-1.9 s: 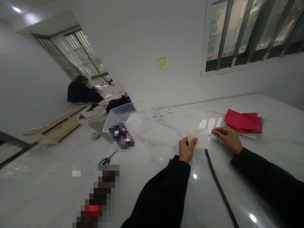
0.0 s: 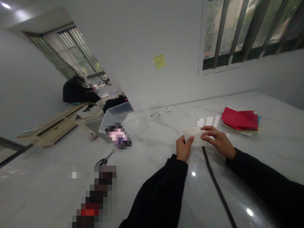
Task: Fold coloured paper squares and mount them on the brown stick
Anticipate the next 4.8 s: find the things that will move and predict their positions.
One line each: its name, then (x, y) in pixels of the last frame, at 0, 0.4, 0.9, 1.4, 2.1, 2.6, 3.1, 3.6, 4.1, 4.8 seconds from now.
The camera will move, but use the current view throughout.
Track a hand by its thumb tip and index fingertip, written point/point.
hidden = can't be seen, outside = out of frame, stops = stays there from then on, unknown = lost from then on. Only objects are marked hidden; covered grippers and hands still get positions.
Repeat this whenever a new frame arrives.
cream folded paper square: (195, 136) (196, 137) (197, 136) (197, 136) (199, 136) (199, 136) (203, 137) (212, 127) (211, 130) (211, 135)
long brown stick: (218, 186) (218, 186) (218, 186) (218, 186) (218, 186) (218, 186) (218, 186) (217, 182) (190, 173) (184, 175)
left hand: (194, 137)/(194, 135) (196, 137)/(195, 136) (197, 137)/(198, 135) (198, 138)/(198, 136) (199, 139)/(198, 138) (199, 139)/(198, 136) (193, 135)/(196, 136) (208, 143)/(200, 133) (196, 141)/(196, 132) (193, 138)/(194, 132)
right hand: (203, 137)/(202, 138) (201, 137)/(200, 137) (200, 139)/(198, 138) (200, 138)/(199, 139) (200, 138)/(199, 138) (200, 138)/(202, 126) (202, 137)/(200, 134) (212, 127)/(209, 126) (212, 130)/(209, 130) (212, 135)/(209, 135)

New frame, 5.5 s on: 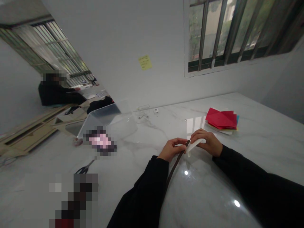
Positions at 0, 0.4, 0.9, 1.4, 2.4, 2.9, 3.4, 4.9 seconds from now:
cream folded paper square: (195, 144) (195, 144) (193, 147) (193, 145) (195, 140) (195, 140) (195, 141) (187, 124)
long brown stick: (171, 175) (170, 177) (168, 184) (169, 184) (171, 177) (171, 178) (170, 178) (173, 164)

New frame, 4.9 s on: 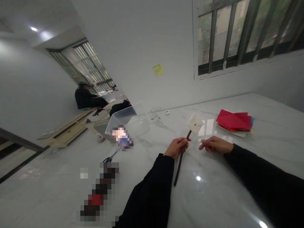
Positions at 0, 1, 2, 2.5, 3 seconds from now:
right hand: (201, 139)/(199, 145) (202, 135)/(203, 140) outside unknown

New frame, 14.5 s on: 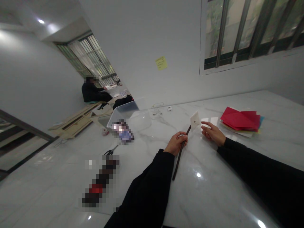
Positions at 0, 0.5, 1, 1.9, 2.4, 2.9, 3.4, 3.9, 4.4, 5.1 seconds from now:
right hand: (201, 126)/(200, 123) (201, 126)/(199, 126) (201, 126)/(200, 123) (202, 126)/(201, 123) (201, 127)/(200, 131) (202, 126)/(200, 122) (200, 128)/(196, 129) (200, 128)/(198, 123) (200, 129)/(201, 119) (198, 131)/(202, 140)

